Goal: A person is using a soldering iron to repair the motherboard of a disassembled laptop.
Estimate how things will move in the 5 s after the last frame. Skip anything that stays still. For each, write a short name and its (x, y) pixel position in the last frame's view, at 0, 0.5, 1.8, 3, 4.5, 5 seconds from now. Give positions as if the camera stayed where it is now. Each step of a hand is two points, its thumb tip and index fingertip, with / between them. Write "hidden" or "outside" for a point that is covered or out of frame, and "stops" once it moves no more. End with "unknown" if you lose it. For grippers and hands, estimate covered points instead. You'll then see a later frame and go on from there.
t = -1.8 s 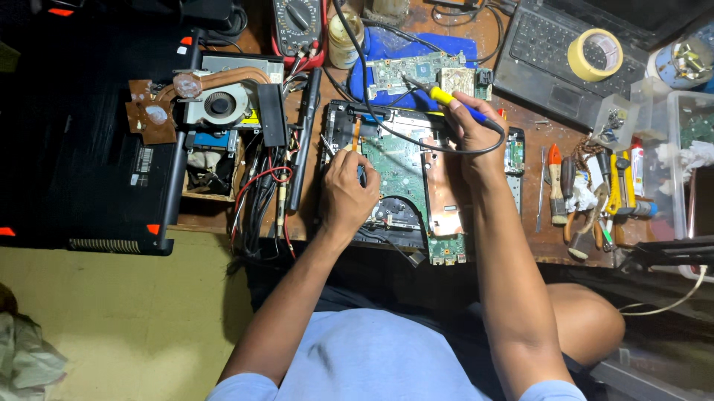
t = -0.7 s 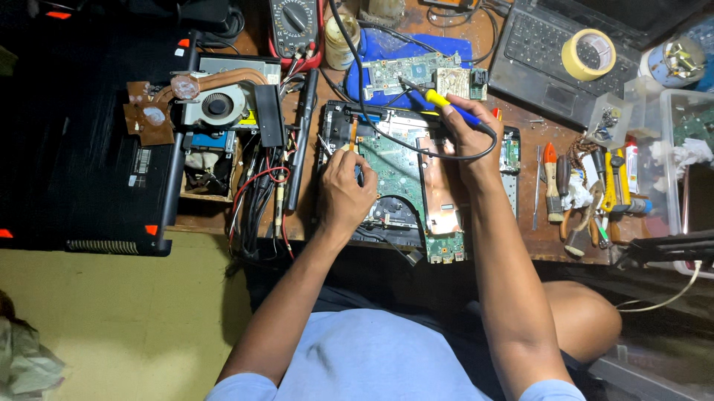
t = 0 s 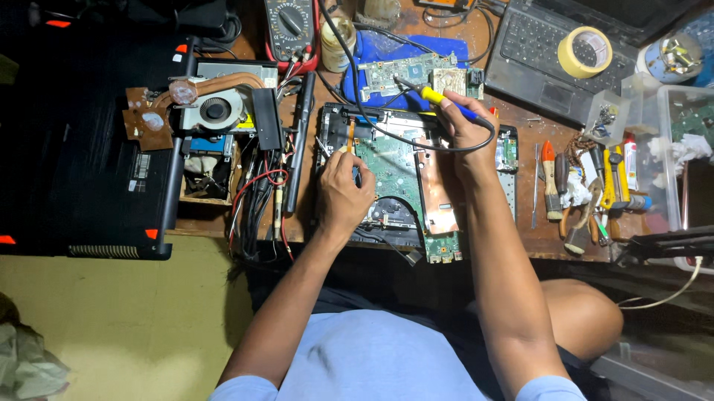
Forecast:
yellow and blue soldering iron: (440, 99) (421, 76) (479, 121) (489, 115) (437, 102) (438, 104)
right hand: (440, 101)/(447, 92) (421, 78)/(426, 70) (495, 136)/(492, 122) (503, 128)/(484, 123) (442, 103)/(444, 96) (440, 104)/(443, 96)

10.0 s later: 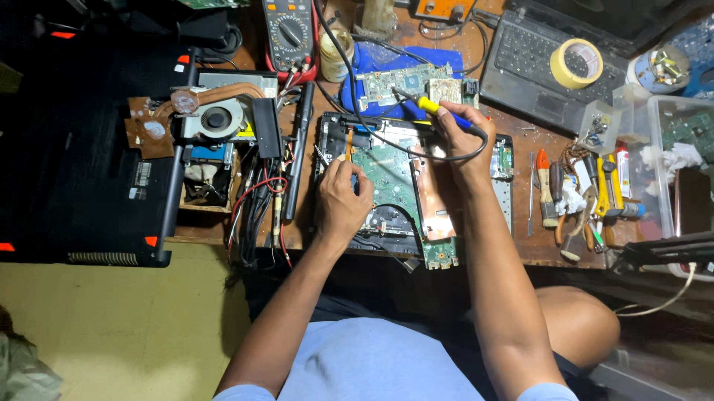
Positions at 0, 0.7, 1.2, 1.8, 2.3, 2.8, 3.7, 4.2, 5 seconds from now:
yellow and blue soldering iron: (435, 108) (400, 63) (406, 76) (462, 196) (438, 202) stops
left hand: (357, 176)/(360, 177) (358, 176)/(359, 178) (357, 176)/(359, 177) (361, 173)/(366, 172) (370, 177)/(370, 174) (374, 178)/(375, 178) (378, 181)/(379, 179) (378, 179)/(380, 172) (377, 177)/(378, 171)
right hand: (438, 109)/(440, 102) (399, 59)/(398, 69) (404, 85)/(407, 84) (470, 197)/(471, 190) (448, 204)/(449, 199) (445, 203)/(445, 198) (440, 204)/(441, 199) stops

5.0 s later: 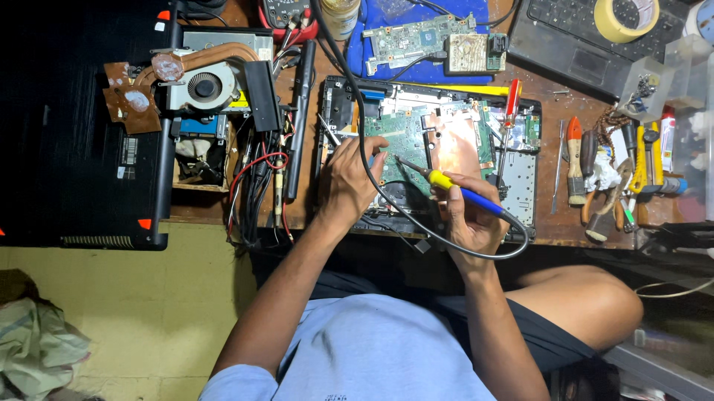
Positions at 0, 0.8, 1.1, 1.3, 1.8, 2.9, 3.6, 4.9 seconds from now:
yellow and blue soldering iron: (447, 183) (450, 182) (452, 183) (452, 183) (462, 130) (468, 140) (449, 184) (446, 184)
left hand: (384, 153)/(386, 146) (386, 152)/(387, 144) (385, 153)/(385, 145) (384, 152)/(385, 145) (380, 148)/(382, 143) (381, 152)/(378, 153) (381, 156)/(378, 155) (382, 158)/(381, 160)
right hand: (451, 187)/(454, 183) (457, 185)/(456, 180) (461, 185)/(461, 181) (458, 185)/(460, 180) (461, 140)/(470, 124) (473, 149)/(473, 134) (463, 187)/(462, 184) (455, 186)/(455, 182)

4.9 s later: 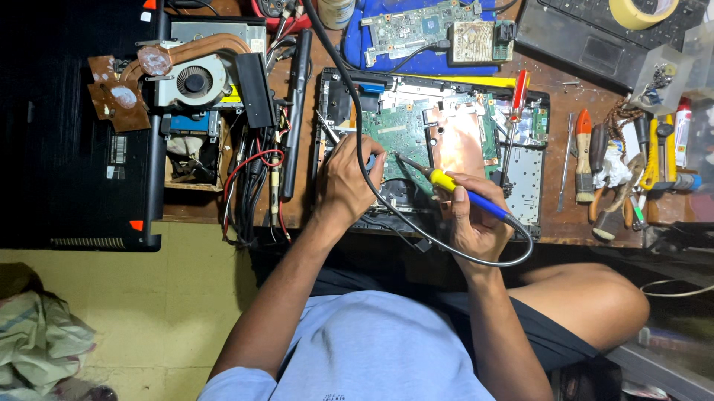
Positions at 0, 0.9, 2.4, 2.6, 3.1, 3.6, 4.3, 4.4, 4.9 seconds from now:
yellow and blue soldering iron: (447, 184) (445, 185) (394, 23) outside (507, 170) (492, 187) (469, 213) stops
green laptop motherboard with copper shield: (435, 140) (435, 140) (435, 140) (435, 140) (435, 140) (441, 145) (448, 144) stops
small blue solder wire spool: (370, 162) (369, 161) (362, 156) (360, 157) hidden hidden (327, 139) stops
left hand: (382, 154)/(380, 156) (382, 152)/(380, 154) (370, 149)/(370, 153) (366, 147)/(365, 154) (372, 134)/(362, 105) (381, 118)/(378, 108) (397, 104)/(401, 91) (396, 104)/(400, 91) (394, 110)/(401, 99)
right hand: (457, 186)/(457, 182) (454, 188)/(455, 183) (416, 33)/(395, 12) (413, 21)/(408, 12) (528, 186)/(527, 169) (490, 203)/(506, 189) (464, 229)/(477, 215) (457, 225)/(481, 213) (469, 217)/(475, 206)

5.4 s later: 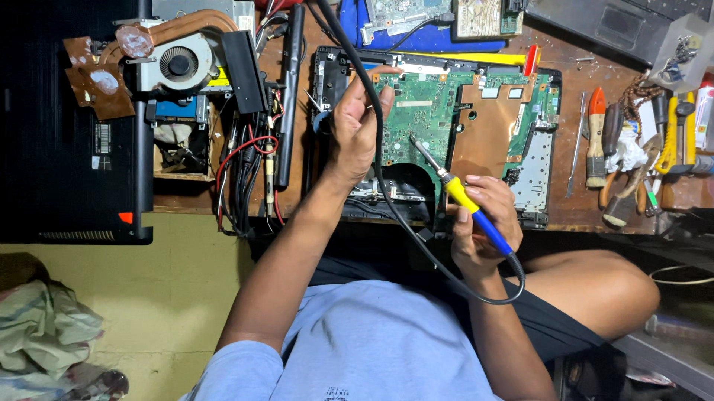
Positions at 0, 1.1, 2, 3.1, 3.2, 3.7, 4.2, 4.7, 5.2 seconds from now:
yellow and blue soldering iron: (462, 196) (460, 197) (458, 193) (530, 73) (520, 147) (458, 205) (458, 200) stops
green laptop motherboard with copper shield: (454, 125) (453, 125) (444, 129) (440, 137) (445, 133) (445, 131) stops
right hand: (464, 208)/(470, 195) (461, 210)/(468, 196) (447, 203)/(457, 191) (538, 84)/(543, 72) (534, 155)/(535, 136) (458, 214)/(474, 204) (458, 211)/(466, 200) (465, 200)/(470, 195) (454, 204)/(465, 192)

